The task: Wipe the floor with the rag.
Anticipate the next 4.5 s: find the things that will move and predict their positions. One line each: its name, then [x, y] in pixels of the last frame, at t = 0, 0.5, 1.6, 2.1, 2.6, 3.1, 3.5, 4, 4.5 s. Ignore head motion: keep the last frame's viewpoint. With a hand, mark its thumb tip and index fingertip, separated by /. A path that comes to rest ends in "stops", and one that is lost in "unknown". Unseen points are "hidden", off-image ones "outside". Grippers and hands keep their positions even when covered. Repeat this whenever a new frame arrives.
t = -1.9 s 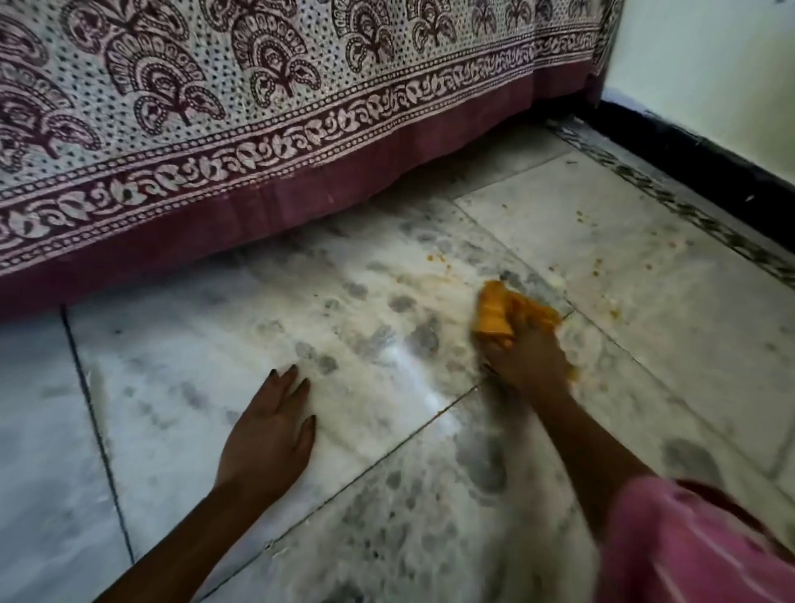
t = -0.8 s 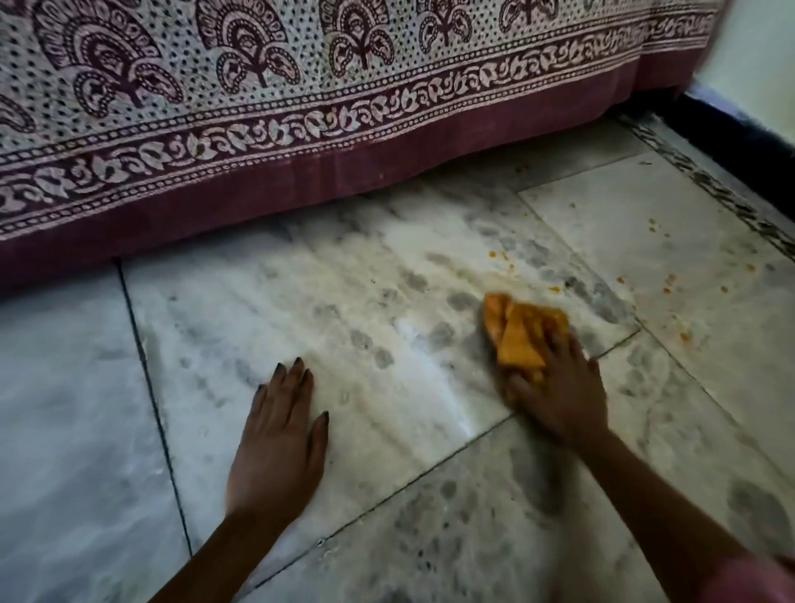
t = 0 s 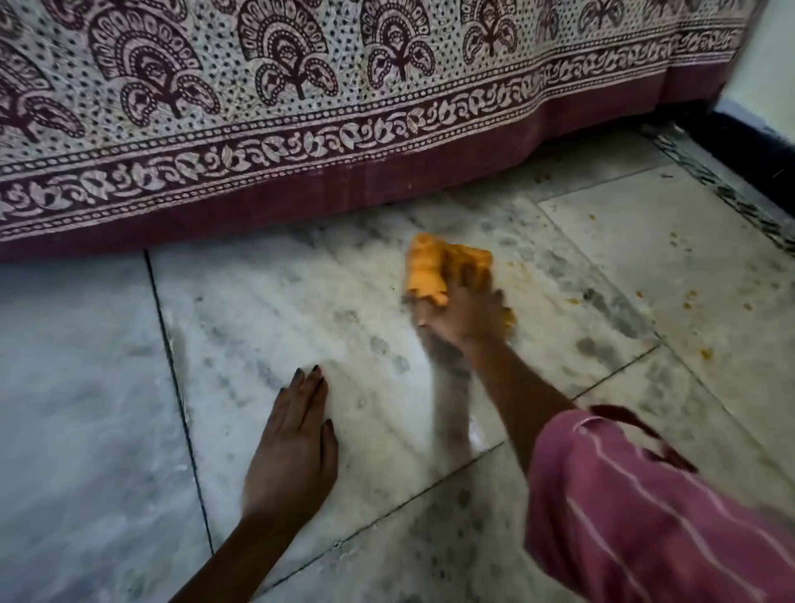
orange rag: [451, 274] [521, 312] [765, 163] outside [647, 259] [642, 394] [604, 430] [601, 405] [540, 313]
left hand: [329, 418]/[322, 379] [329, 421]/[321, 381] outside/[763, 56] [690, 167]/[759, 48] [681, 226]/[712, 176] [517, 305]/[506, 289] [498, 325]/[477, 308] [488, 319]/[477, 302] [469, 306]/[456, 287]
right hand: [417, 303]/[450, 260] [491, 341]/[527, 295] outside outside [693, 241]/[718, 156] [643, 343]/[653, 327] [566, 457]/[570, 411] [567, 428]/[569, 384] [504, 323]/[510, 297]

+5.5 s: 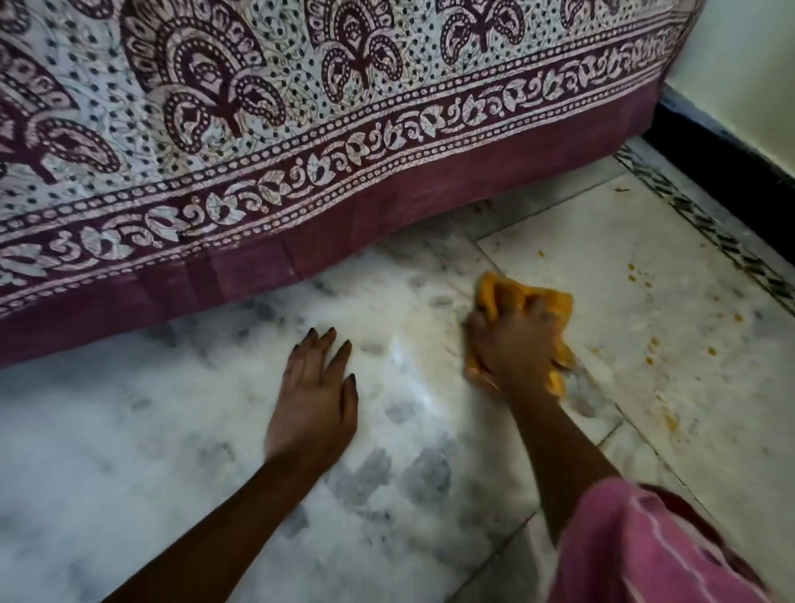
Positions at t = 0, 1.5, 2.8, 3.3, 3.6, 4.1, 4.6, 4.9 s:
orange rag: [522, 323] hidden [457, 373] [498, 343] [558, 487] [421, 458] [395, 317] [387, 479]
left hand: [349, 375]/[343, 346] [319, 350]/[306, 320] [375, 416]/[373, 385] [369, 420]/[368, 376] [360, 411]/[357, 379] [308, 405]/[306, 377] [286, 402]/[286, 372] [344, 426]/[341, 383]
right hand: [480, 308]/[503, 293] [359, 275]/[372, 259] [433, 438]/[444, 377] [464, 388]/[487, 341] [552, 570]/[552, 488] [400, 536]/[398, 459] [363, 360]/[375, 326] [375, 509]/[380, 458]

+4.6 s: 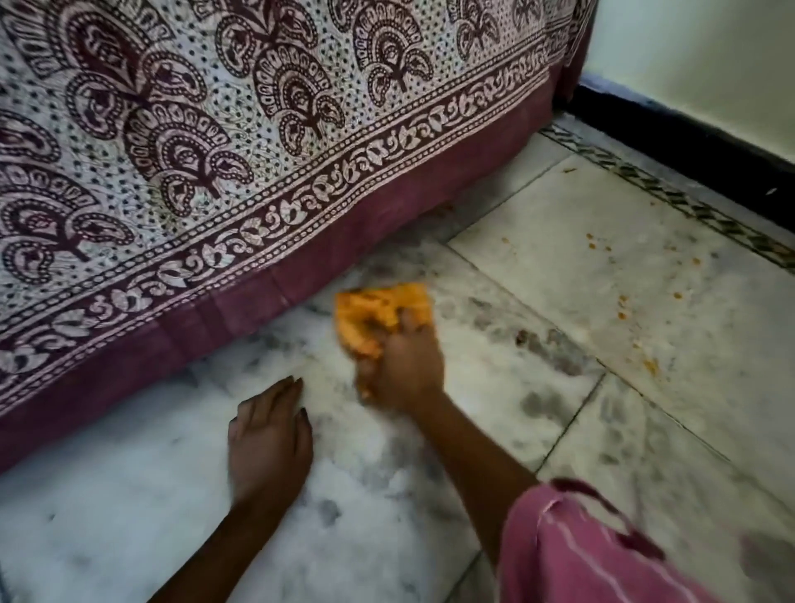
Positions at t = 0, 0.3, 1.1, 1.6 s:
orange rag: [383, 321] [400, 458] [570, 331] hidden
left hand: [301, 411]/[297, 388] [354, 421]/[346, 387] [573, 259]/[574, 227] unknown
right hand: [362, 365]/[367, 332] [393, 484]/[391, 443] [569, 283]/[568, 222] unknown

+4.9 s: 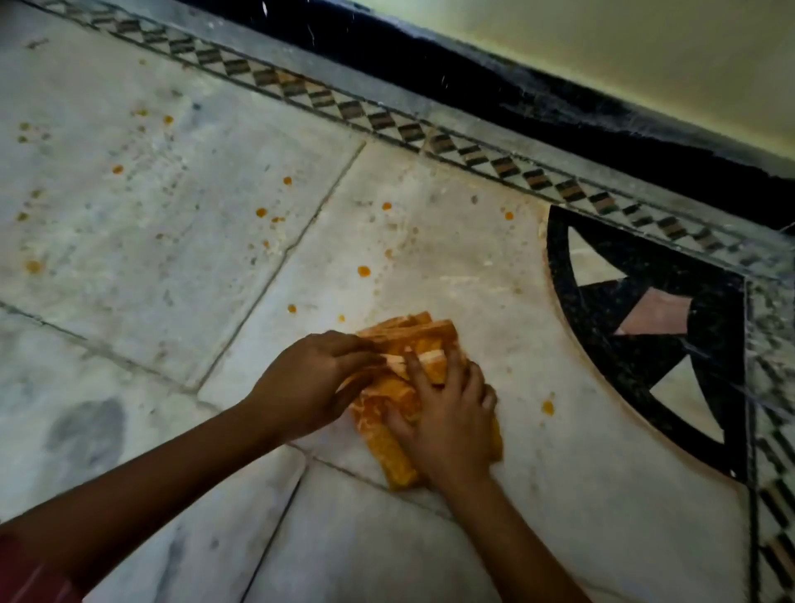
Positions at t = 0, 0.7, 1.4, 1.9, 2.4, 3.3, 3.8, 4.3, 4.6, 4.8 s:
orange rag: [416, 388] [528, 461] [540, 329] [566, 297] [549, 300] [325, 345] [309, 327] [345, 285] [378, 394] [350, 277]
left hand: [375, 381]/[382, 367] [376, 364]/[387, 346] [389, 359]/[399, 341] [415, 324]/[416, 305] [389, 364]/[383, 301] [224, 386]/[218, 358] [209, 383]/[212, 356] [194, 382]/[196, 350] [161, 397]/[156, 365] [159, 407]/[151, 373]
right hand: [385, 402]/[409, 358] [514, 493]/[526, 426] [523, 326]/[540, 300] [549, 287]/[564, 264] [530, 292]/[540, 271] [296, 378]/[311, 337] [282, 350]/[296, 310] [314, 293]/[333, 263] [373, 444]/[354, 391] [307, 288]/[332, 253]

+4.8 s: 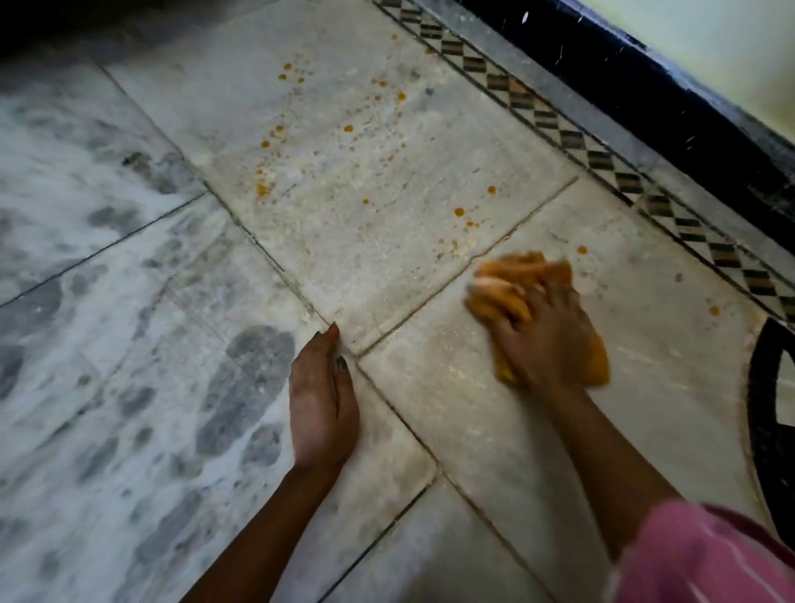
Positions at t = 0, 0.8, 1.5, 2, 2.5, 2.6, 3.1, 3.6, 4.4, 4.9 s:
orange rag: [532, 311] [426, 341] [489, 402] [642, 341] [725, 382] [734, 318] [730, 281] [705, 260] [573, 267] [566, 204]
left hand: [336, 362]/[333, 327] [329, 343]/[314, 315] [434, 311]/[423, 279] [578, 287]/[550, 258] [603, 303]/[581, 272] [610, 329]/[589, 312] [577, 327]/[553, 309] [566, 308]/[546, 289] [520, 322]/[503, 304] [512, 287]/[502, 264]
right hand: [489, 306]/[516, 278] [402, 371]/[414, 330] [469, 444]/[459, 398] [686, 343]/[670, 276] [717, 395]/[729, 367] [714, 325]/[738, 302] [704, 279]/[724, 265] [677, 262]/[699, 240] [568, 289]/[566, 256] [553, 215]/[573, 197]

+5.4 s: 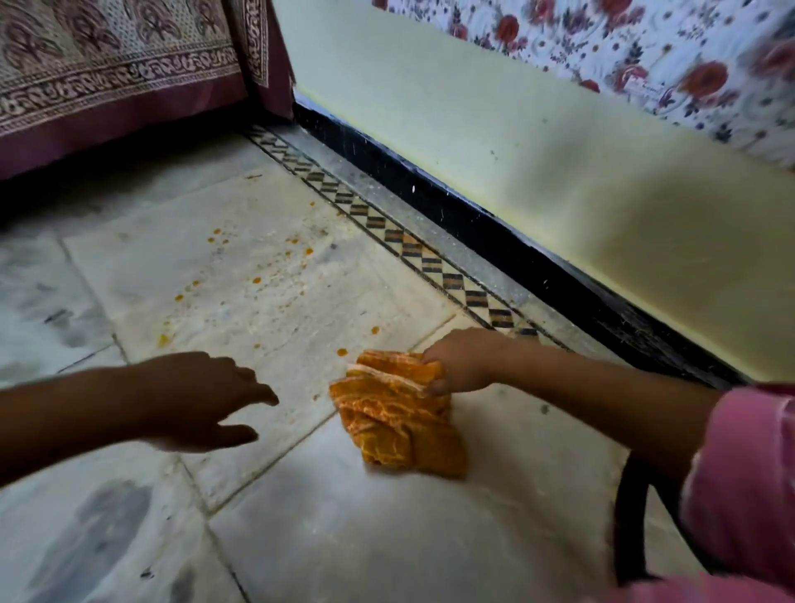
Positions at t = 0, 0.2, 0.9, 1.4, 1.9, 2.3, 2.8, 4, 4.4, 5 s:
orange rag: [397, 413] [392, 415] [356, 363] [366, 342] [381, 350] [292, 483] [200, 429] [187, 338] [274, 343] [335, 334]
left hand: [271, 430]/[297, 394] [290, 431]/[303, 391] [254, 418]/[263, 391] [210, 424]/[217, 400] [208, 419]/[217, 398] [139, 400]/[135, 376] [113, 401]/[108, 373] [85, 377]/[87, 361] [102, 379]/[105, 365] [194, 373]/[196, 354]
right hand: [416, 385]/[417, 357] [391, 421]/[398, 364] [335, 355]/[363, 335] [343, 334]/[375, 315] [347, 345]/[388, 309] [270, 526]/[267, 449] [156, 460]/[177, 392] [157, 351]/[177, 307] [247, 360]/[264, 308] [306, 336]/[339, 298]

